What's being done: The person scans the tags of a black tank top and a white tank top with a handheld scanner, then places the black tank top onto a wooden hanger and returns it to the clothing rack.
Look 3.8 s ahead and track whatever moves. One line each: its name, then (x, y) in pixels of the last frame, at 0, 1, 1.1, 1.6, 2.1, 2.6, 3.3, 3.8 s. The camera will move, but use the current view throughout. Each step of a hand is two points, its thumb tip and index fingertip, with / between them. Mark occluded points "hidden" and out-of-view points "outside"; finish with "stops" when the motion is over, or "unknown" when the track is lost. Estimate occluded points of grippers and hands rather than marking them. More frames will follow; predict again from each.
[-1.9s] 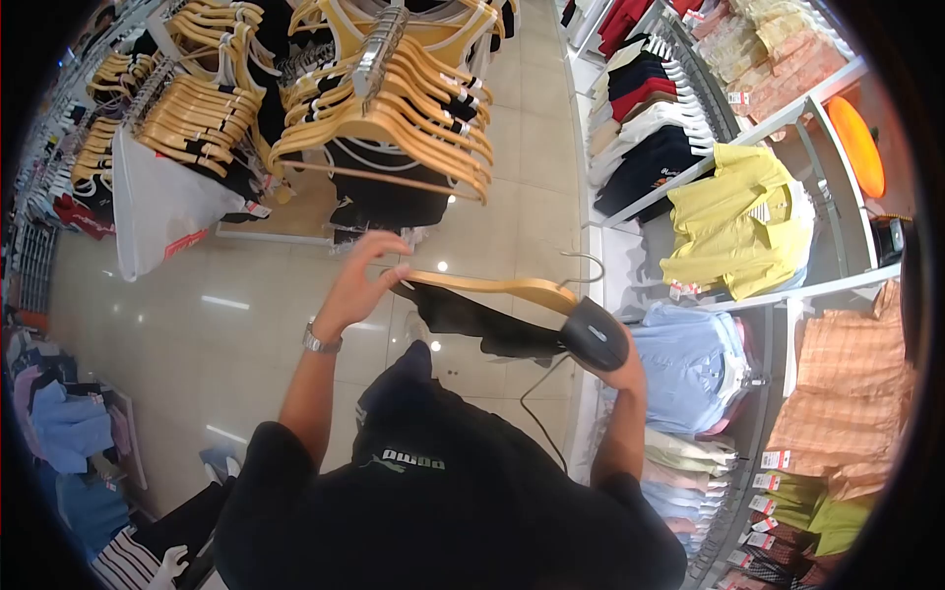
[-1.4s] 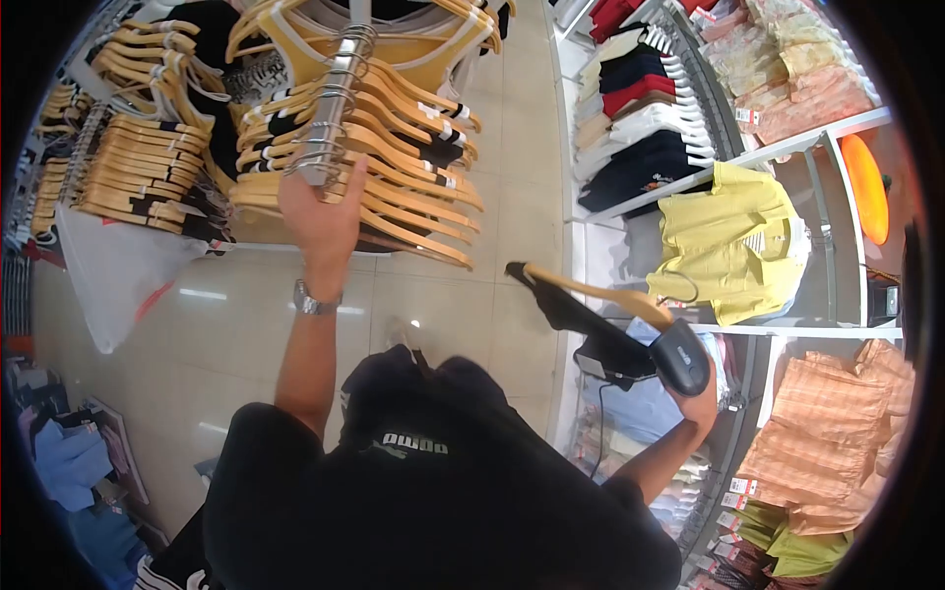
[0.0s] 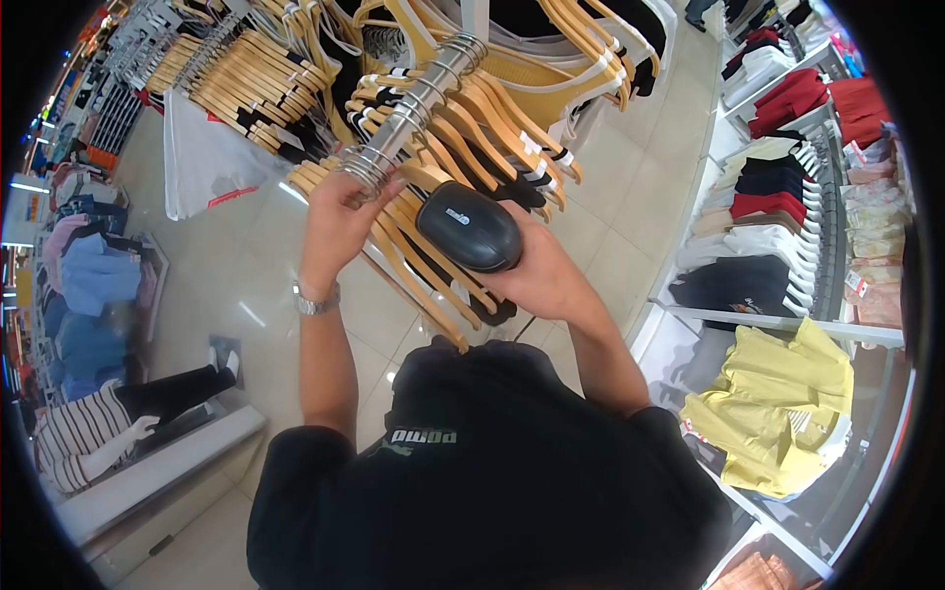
black handheld barcode scanner: (468, 227) (489, 198) (488, 199) (491, 196) (499, 198) (642, 316) (261, 252) (193, 202)
wooden hanger with black tank top: (418, 180) (401, 165) (397, 161) (408, 141) (411, 144) (404, 154) stops
bunch of empty wooden hangers: (406, 265) (400, 239) (406, 239) (407, 222) (414, 208) (413, 195) (390, 193) (390, 193)
left hand: (397, 187)/(392, 174) (364, 209)/(360, 181) (368, 214)/(368, 182) (373, 206)/(367, 166) (374, 220)/(367, 159) (363, 221)/(357, 167) (176, 198)/(176, 187) (185, 177)/(188, 163)
right hand: (476, 272)/(474, 224) (469, 245)/(469, 190) (466, 244)/(471, 190) (464, 232)/(470, 188) (469, 231)/(479, 190) (602, 345)/(623, 316) (262, 275)/(267, 265) (190, 215)/(191, 207)

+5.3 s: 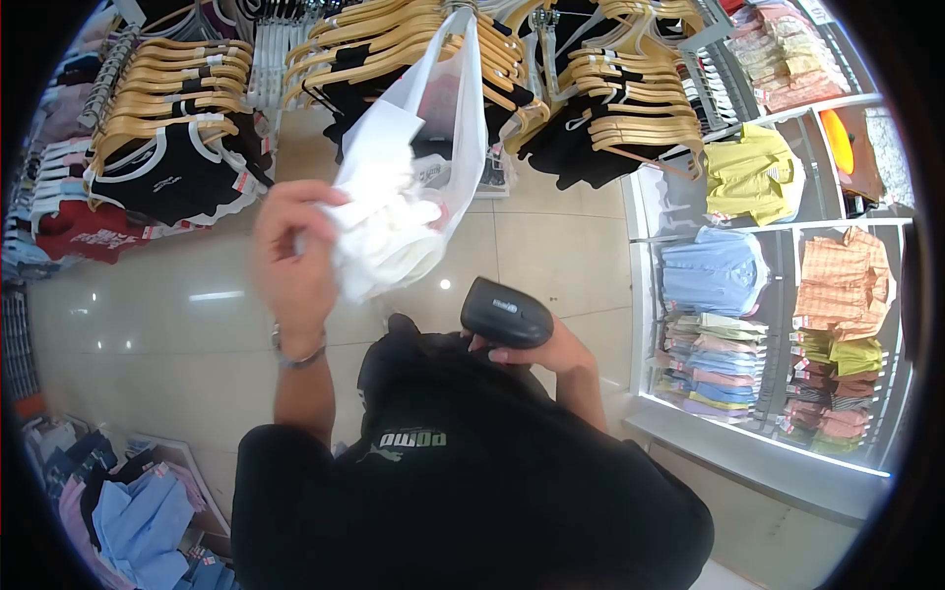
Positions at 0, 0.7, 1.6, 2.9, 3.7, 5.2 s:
black handheld barcode scanner: (506, 314) (520, 409) (493, 472) (550, 447) (478, 470) (453, 463)
white tank top: (384, 236) (471, 427) (444, 485) (432, 441) (378, 499) (357, 473)
white plastic bag: (436, 125) (419, 147) stops
left hand: (326, 216)/(324, 230) (439, 425)/(451, 412) (439, 486)/(438, 460) (363, 412)/(356, 394) (351, 472)/(354, 468) (287, 460)/(277, 445)
right hand: (495, 360)/(481, 321) (497, 448)/(494, 412) (469, 497)/(465, 466) (528, 470)/(536, 459) (482, 494)/(480, 462) (450, 484)/(452, 467)

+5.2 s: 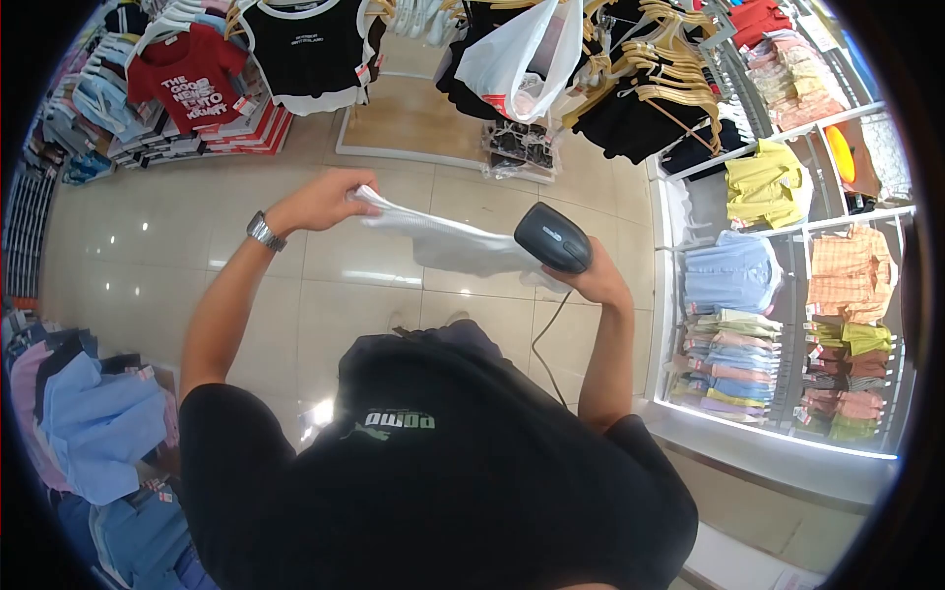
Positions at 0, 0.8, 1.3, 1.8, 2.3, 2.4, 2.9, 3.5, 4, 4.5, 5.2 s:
black handheld barcode scanner: (552, 239) (497, 191) (528, 265) (517, 243) (492, 241) (496, 249) (658, 227) (689, 240) (594, 256) (585, 235) (707, 253)
white tank top: (450, 240) (470, 283) (467, 326) (548, 267) (581, 202) (594, 222) (595, 238) (629, 264) (662, 212) (656, 219) (663, 237)
left hand: (376, 213)/(367, 203) (537, 219)/(565, 230) (541, 289)/(550, 295) (570, 233)/(581, 239) (621, 172)/(629, 177) (624, 175)/(632, 180) (649, 214)/(653, 226) (695, 250)/(697, 257) (700, 198)/(699, 200) (688, 196)/(687, 199) (711, 252)/(717, 232)
right hand: (545, 270)/(549, 251) (522, 209)/(518, 201) (529, 286)/(528, 279) (527, 278)/(531, 249) (502, 271)/(501, 255) (508, 281)/(501, 262) (648, 242)/(646, 227) (678, 251)/(677, 240) (597, 282)/(612, 244) (587, 272)/(586, 242) (696, 263)/(696, 246)

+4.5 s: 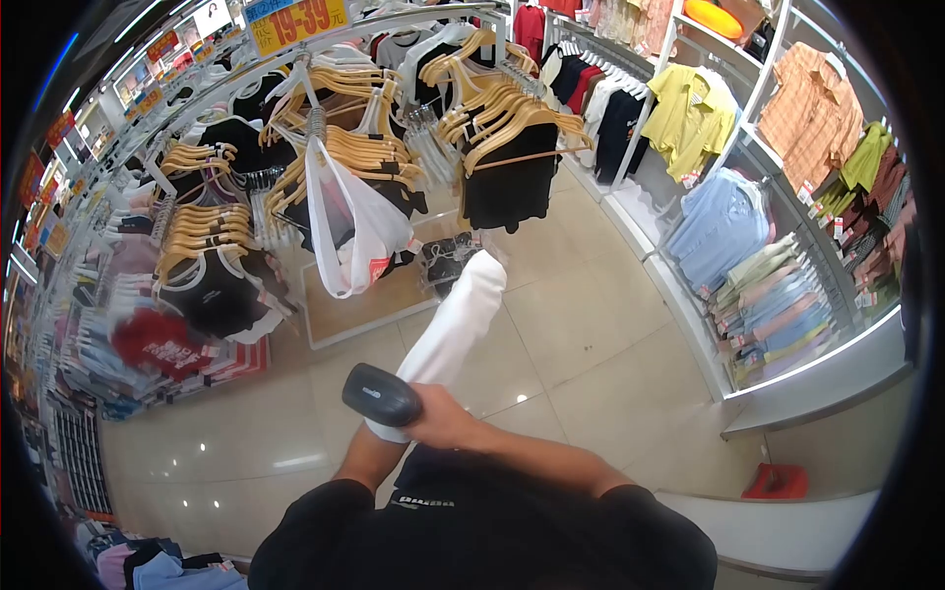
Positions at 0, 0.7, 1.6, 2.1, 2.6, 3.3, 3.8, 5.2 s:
black handheld barcode scanner: (381, 395) (559, 308) (613, 304) (503, 342) (481, 334) (553, 321) (600, 302) (357, 429)
white tank top: (450, 332) (459, 348) (462, 332) (435, 318) (460, 393) (477, 359) (459, 372) (459, 344)
left hand: (472, 280)/(491, 274) (537, 318)/(542, 283) (402, 283)/(403, 263) (472, 313)/(473, 295) (463, 344)/(468, 335) (442, 341)/(430, 339) (353, 353)/(359, 352) (465, 304)/(485, 301)
right hand: (397, 427)/(389, 400) (544, 333)/(542, 309) (593, 327)/(594, 294) (492, 366)/(517, 318) (476, 358)/(486, 338) (537, 334)/(535, 327) (587, 348)/(576, 302) (374, 451)/(371, 428)

